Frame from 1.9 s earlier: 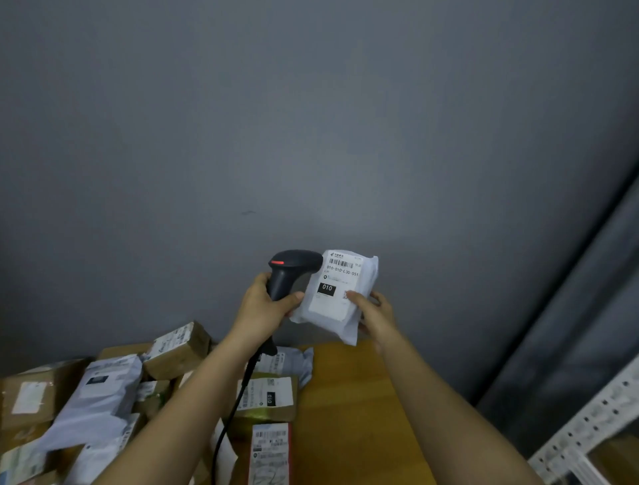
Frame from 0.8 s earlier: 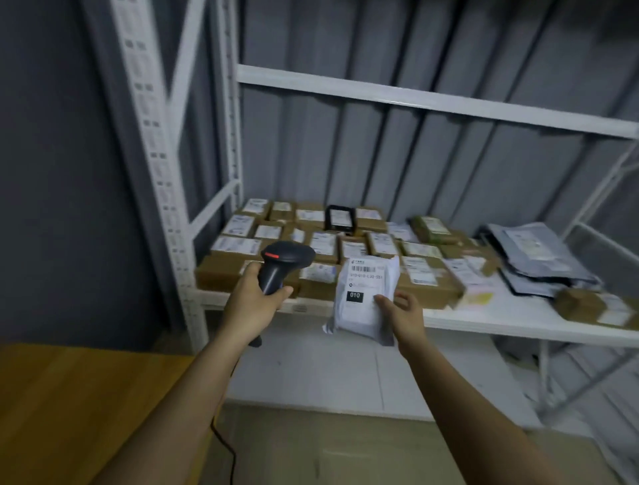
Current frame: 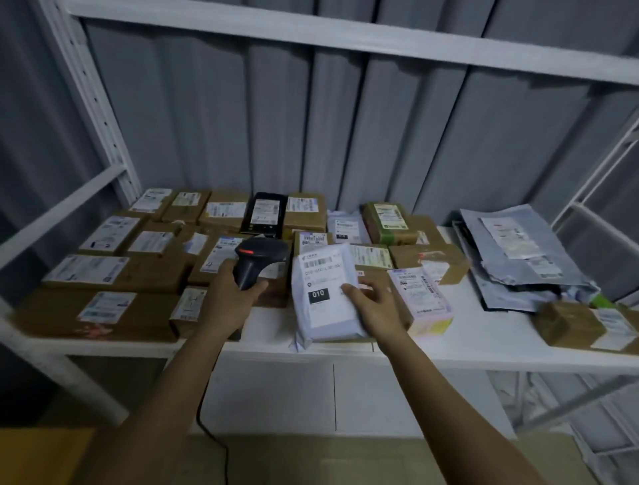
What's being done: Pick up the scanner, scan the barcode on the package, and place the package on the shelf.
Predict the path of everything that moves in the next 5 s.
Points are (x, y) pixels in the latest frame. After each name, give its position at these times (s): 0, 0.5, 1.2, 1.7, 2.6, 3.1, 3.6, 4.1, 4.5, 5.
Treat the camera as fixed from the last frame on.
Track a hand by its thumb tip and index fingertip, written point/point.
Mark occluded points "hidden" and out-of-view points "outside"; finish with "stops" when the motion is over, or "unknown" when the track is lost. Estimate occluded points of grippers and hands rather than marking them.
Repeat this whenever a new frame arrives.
black barcode scanner: (257, 256) (302, 239) (281, 221) (227, 242) hidden hidden hidden hidden outside outside
puffy white 010 mailer: (327, 293) (368, 248) (341, 223) (350, 217) stops
left hand: (266, 281)/(250, 269) (310, 260)/(296, 245) (292, 237)/(277, 228) (244, 258)/(223, 250) unknown
right hand: (346, 282)/(353, 282) (387, 244)/(391, 249) (352, 217)/(352, 202) (287, 223)/(282, 224) outside outside outside outside outside outside

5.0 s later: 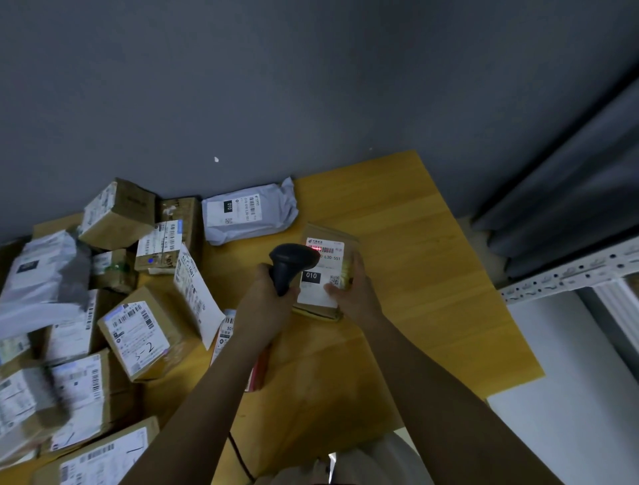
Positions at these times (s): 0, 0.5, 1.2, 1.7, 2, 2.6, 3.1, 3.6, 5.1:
black barcode scanner: (290, 261) (292, 239) (376, 246) outside outside outside outside outside (141, 430)
cardboard box with yellow tape: (324, 272) (324, 275) (416, 285) outside outside outside outside outside hidden
left hand: (296, 285)/(284, 275) (296, 261)/(287, 254) (389, 280)/(375, 261) outside outside outside outside outside (171, 452)/(145, 455)
right hand: (323, 286)/(348, 251) (325, 286)/(354, 267) (415, 329)/(423, 313) outside outside outside outside outside (276, 387)/(276, 375)

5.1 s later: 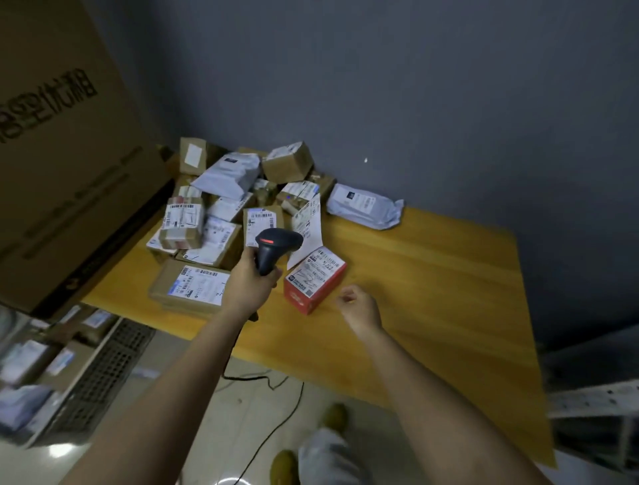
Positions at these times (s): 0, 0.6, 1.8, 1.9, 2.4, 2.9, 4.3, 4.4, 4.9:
black barcode scanner: (275, 245) (302, 241) (351, 237) (352, 238) (352, 239) (350, 228) (399, 220) (429, 226) outside
small red box: (315, 279) (316, 287) (368, 276) (369, 276) (369, 279) (366, 284) (399, 297) (425, 303) outside
left hand: (279, 269)/(266, 260) (305, 258)/(294, 249) (341, 254)/(339, 241) (342, 256)/(341, 241) (342, 254)/(342, 242) (344, 248)/(342, 234) (393, 240)/(394, 225) (422, 248)/(424, 232) outside
right hand: (336, 299)/(338, 295) (317, 286)/(344, 273) (360, 273)/(393, 263) (361, 272)/(395, 263) (361, 273)/(395, 263) (361, 279)/(395, 272) (425, 281)/(440, 274) (461, 290)/(480, 288) outside

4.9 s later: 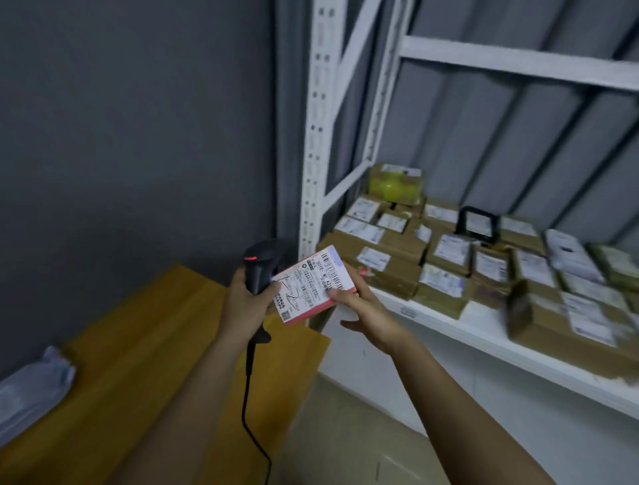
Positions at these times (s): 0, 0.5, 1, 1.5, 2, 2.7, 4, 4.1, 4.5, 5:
black barcode scanner: (263, 260) (394, 198) (429, 176) (416, 160) (410, 167) (410, 167) outside outside outside outside
small red box: (313, 284) (434, 216) (461, 205) (450, 195) (444, 192) (438, 192) hidden hidden hidden hidden
left hand: (279, 285)/(265, 269) (404, 219)/(390, 209) (438, 192)/(427, 182) (422, 173)/(407, 156) (417, 180)/(408, 173) (418, 179)/(407, 169) outside outside outside outside
right hand: (328, 293)/(333, 263) (426, 230)/(445, 213) (471, 199)/(465, 201) (456, 185)/(453, 193) (441, 181)/(453, 178) (443, 197)/(444, 176) (181, 404)/(168, 412) (142, 445)/(131, 451) outside outside

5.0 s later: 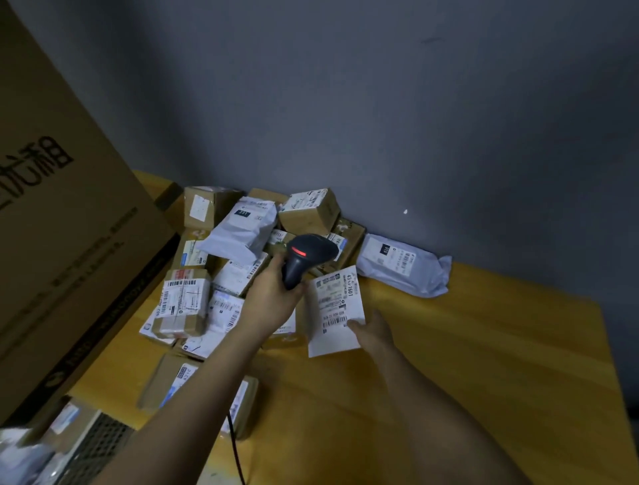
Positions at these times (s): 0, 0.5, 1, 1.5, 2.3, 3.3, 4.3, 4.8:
black barcode scanner: (307, 254) (340, 241) (360, 208) (376, 154) outside (632, 10) hidden hidden
flat white envelope: (334, 311) (373, 306) (416, 285) (477, 230) outside outside hidden hidden
left hand: (304, 281)/(297, 258) (341, 271)/(336, 246) (372, 244)/(356, 227) (390, 194)/(377, 181) (633, 50)/outside (596, 99)/(586, 43) unknown
right hand: (351, 321)/(359, 312) (403, 312)/(400, 308) (469, 295)/(500, 279) (538, 249)/(550, 237) outside outside unknown

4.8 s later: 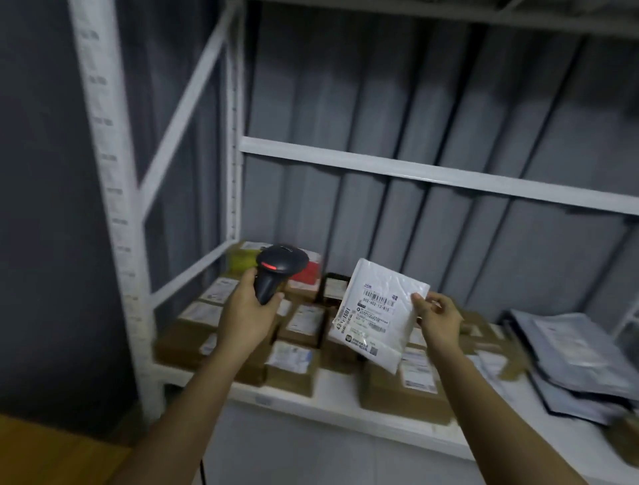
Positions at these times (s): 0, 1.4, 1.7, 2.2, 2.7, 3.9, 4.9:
black barcode scanner: (278, 265) (547, 278) (540, 281) (532, 288) (491, 302) (281, 344) hidden
flat white envelope: (379, 314) (582, 332) (577, 337) (598, 342) (613, 334) hidden hidden
pale pink and yellow box: hidden (494, 392) (494, 392) (494, 392) (492, 385) (487, 367) hidden
left hand: (284, 292)/(272, 272) (551, 292)/(542, 280) (545, 294)/(533, 281) (536, 302)/(526, 291) (498, 319)/(485, 306) (294, 367)/(275, 354) unknown
right hand: (414, 298)/(421, 299) (596, 312)/(596, 313) (576, 313)/(581, 308) (543, 349)/(539, 332) (504, 394)/(479, 367) (316, 355)/(314, 361) unknown

